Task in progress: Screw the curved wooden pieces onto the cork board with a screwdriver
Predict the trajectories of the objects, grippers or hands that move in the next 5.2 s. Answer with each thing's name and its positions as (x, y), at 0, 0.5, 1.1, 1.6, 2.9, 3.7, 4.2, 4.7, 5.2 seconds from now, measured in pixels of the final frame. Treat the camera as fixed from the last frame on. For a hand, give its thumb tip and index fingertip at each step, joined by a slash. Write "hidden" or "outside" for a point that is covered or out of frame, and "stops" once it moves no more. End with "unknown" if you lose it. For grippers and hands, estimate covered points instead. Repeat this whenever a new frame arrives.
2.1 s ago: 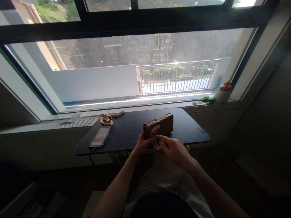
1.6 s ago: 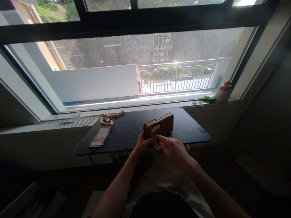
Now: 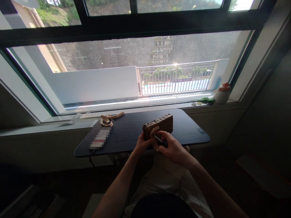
right hand: (160, 145)/(157, 134) (165, 146)/(162, 140) stops

